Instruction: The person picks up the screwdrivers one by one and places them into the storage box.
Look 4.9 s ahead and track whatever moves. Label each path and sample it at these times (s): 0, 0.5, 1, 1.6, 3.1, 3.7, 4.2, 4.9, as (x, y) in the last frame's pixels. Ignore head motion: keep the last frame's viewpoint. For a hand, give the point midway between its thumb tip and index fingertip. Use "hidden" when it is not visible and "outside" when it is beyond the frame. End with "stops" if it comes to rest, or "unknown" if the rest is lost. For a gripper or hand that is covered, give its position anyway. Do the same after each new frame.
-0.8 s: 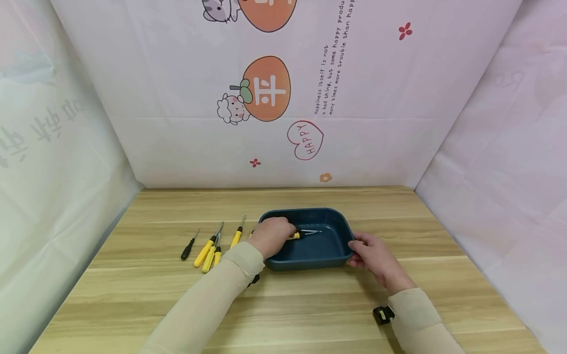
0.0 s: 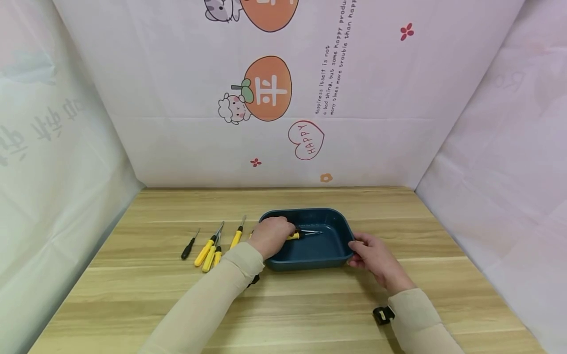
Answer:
left hand: (296, 235) (299, 231) (297, 221) (287, 218) (243, 218) (222, 220) (213, 224) (211, 233)

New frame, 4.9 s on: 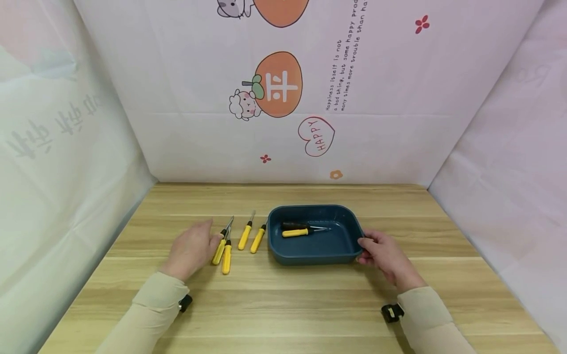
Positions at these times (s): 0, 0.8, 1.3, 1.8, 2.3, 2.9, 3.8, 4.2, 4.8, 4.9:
yellow screwdriver with black collar: (221, 236) (220, 237) (220, 237) (219, 237) (219, 238) (220, 238) (216, 232) (223, 228) (226, 224) (227, 223)
left hand: (221, 228) (222, 247) (222, 248) (223, 243) (223, 243) (224, 244) (221, 239) (223, 232) (223, 226) (224, 226)

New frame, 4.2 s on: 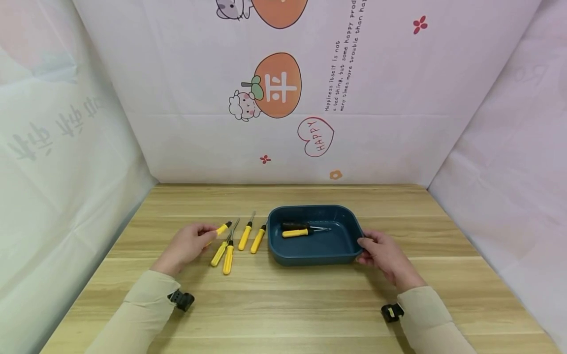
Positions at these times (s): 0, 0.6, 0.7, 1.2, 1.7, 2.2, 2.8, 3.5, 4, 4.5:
yellow screwdriver with black collar: (223, 228) (226, 225) (227, 224) (234, 220) (247, 218) (262, 216) (281, 217) (294, 219) (300, 219) (306, 224)
left hand: (223, 232) (223, 227) (224, 226) (230, 226) (244, 223) (258, 221) (277, 220) (290, 221) (296, 222) (302, 226)

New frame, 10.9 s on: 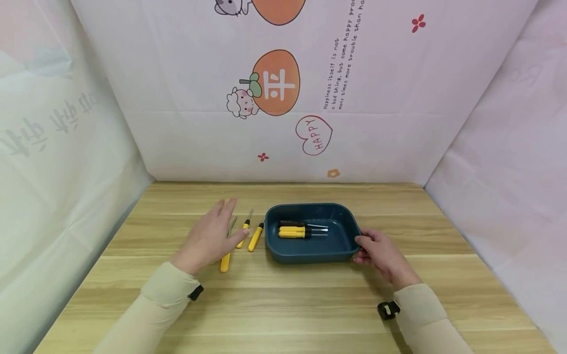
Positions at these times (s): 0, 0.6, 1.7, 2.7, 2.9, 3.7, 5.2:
yellow flathead screwdriver with black collar: (226, 259) (226, 259) (226, 259) (229, 246) (230, 246) (232, 247) (229, 228)
left hand: (247, 214) (234, 228) (234, 239) (232, 264) (230, 266) (226, 265) (223, 241)

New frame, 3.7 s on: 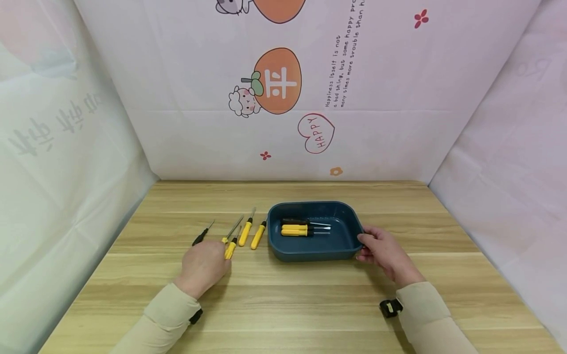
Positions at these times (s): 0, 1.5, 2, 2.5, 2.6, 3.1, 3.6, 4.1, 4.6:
yellow flathead screwdriver with black collar: (233, 244) (231, 225) (236, 219) (249, 218) (252, 217) (269, 215) (280, 215) (289, 217) (300, 220)
left hand: (229, 263) (226, 239) (233, 233) (242, 228) (245, 227) (262, 226) (272, 225) (279, 224) (289, 226)

